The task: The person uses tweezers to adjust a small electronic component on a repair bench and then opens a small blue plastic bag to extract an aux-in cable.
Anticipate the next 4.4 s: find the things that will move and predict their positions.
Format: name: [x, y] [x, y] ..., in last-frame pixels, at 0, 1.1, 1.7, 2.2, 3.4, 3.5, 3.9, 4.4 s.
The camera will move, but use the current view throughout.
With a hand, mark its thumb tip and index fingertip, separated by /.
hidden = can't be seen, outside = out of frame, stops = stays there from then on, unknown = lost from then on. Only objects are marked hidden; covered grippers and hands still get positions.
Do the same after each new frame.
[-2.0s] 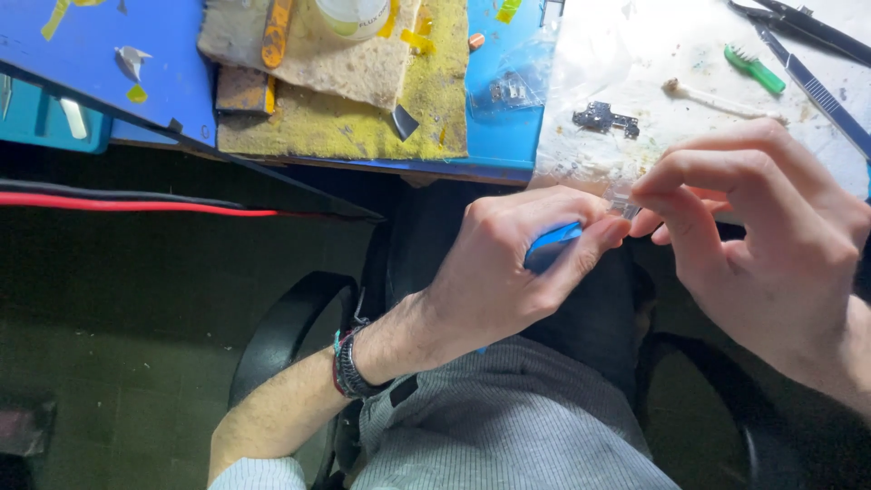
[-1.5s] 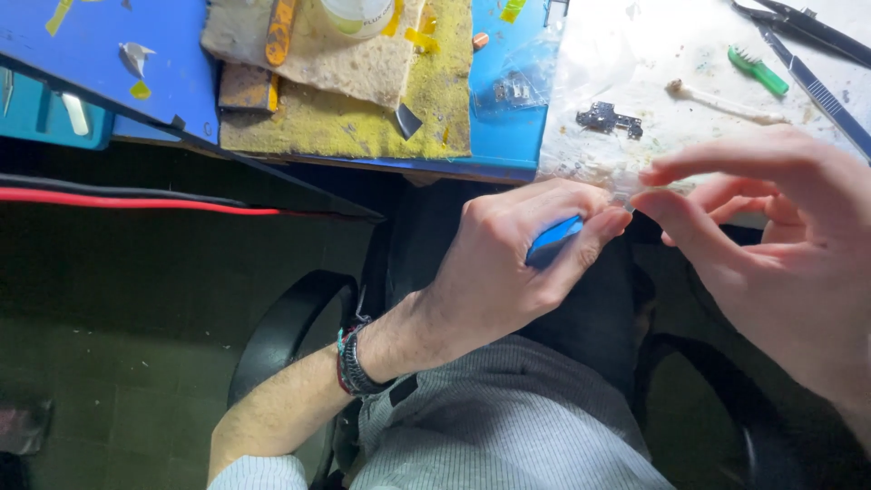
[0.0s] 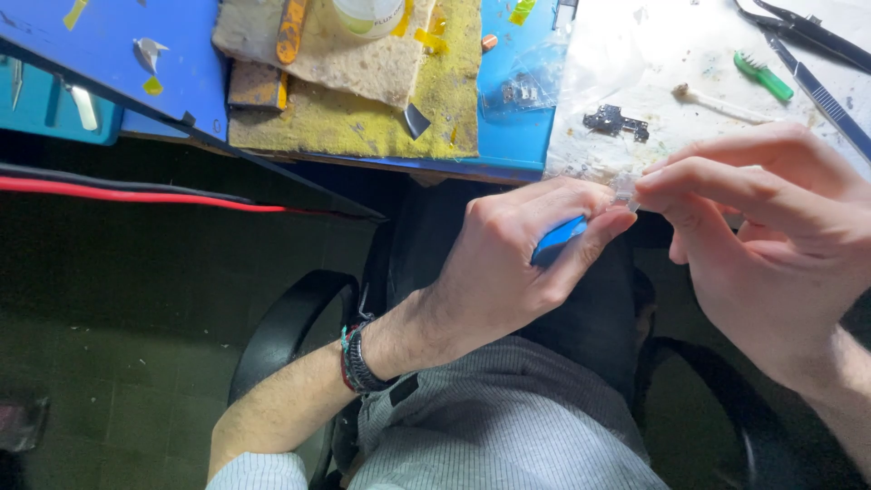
small blue plastic bag: [558, 240] [559, 239] [559, 243] [552, 234] [631, 191] [632, 184] [643, 163] [687, 182]
tiny clear plastic sleeve: [625, 192] [625, 183] [627, 197] [620, 195] [681, 155] [682, 154] hidden hidden
left hand: [625, 228]/[620, 221] [623, 220]/[617, 214] [623, 223]/[615, 227] [621, 221]/[620, 238] [687, 187]/[646, 193] [686, 180]/[630, 203] [655, 174]/[602, 175] [603, 154]/[623, 188]
right hand: [655, 165]/[651, 185] [640, 174]/[656, 165] [650, 166]/[656, 174] [642, 188]/[643, 194] [701, 139]/[729, 120] [701, 132]/[731, 125] [703, 127]/[714, 138] [690, 156]/[697, 162]

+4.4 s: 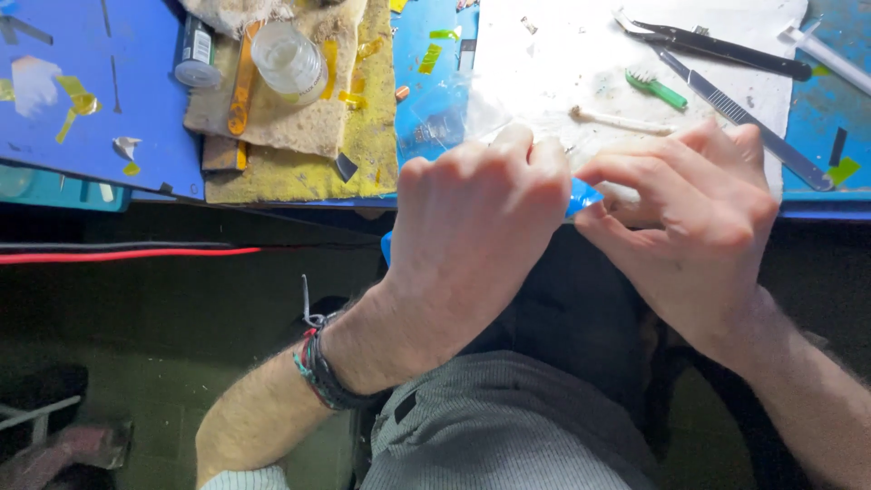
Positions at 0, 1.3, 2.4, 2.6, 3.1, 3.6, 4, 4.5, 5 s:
small blue plastic bag: [580, 197] [527, 229] [491, 273] [484, 272] [454, 290] [453, 301] [403, 260] [413, 246] [420, 260]
tiny clear plastic sleeve: hidden [579, 178] [513, 249] hidden hidden hidden hidden hidden hidden
clear plastic pouch: [449, 120] [449, 120] [449, 120] [449, 120] [449, 120] [449, 120] [551, 31] [526, 186] [463, 249]
left hand: [506, 178]/[519, 208] [564, 199]/[540, 206] [536, 341]/[548, 204] [525, 334]/[519, 182] [494, 331]/[506, 287] [490, 337]/[508, 302] [449, 270]/[454, 235] [474, 286]/[426, 159] [481, 287]/[427, 144]
right hand: [579, 174]/[588, 178] [609, 158]/[623, 161] [531, 232]/[524, 224] [506, 281]/[492, 200] [463, 61]/[461, 38] [452, 145]/[435, 103] [475, 74]/outside [476, 203]/[500, 155] [459, 273]/[446, 283]

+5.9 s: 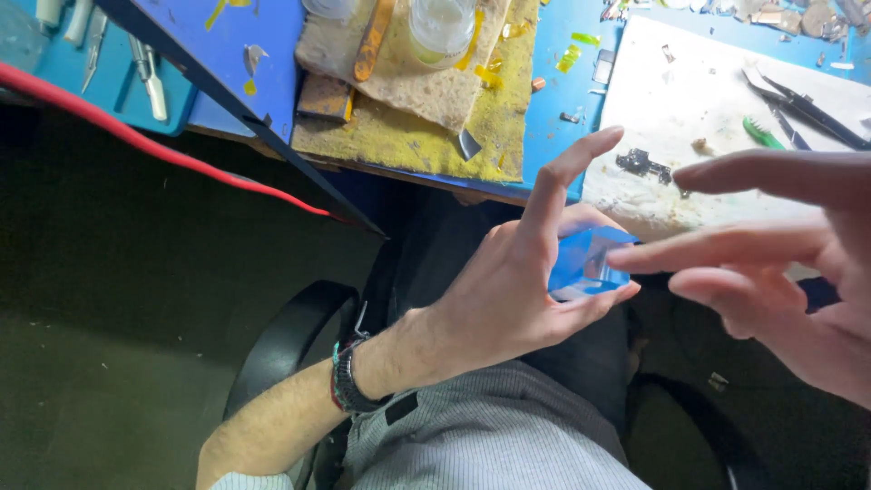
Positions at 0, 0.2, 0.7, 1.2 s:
small blue plastic bag: [589, 263] [587, 295] [582, 278] [503, 212]
left hand: [636, 296]/[610, 143] [603, 313]/[619, 159] [635, 282]/[673, 162] [507, 213]/[517, 253]
right hand: [681, 269]/[630, 266] [572, 372]/[545, 201] [649, 292]/[621, 231] [592, 68]/outside

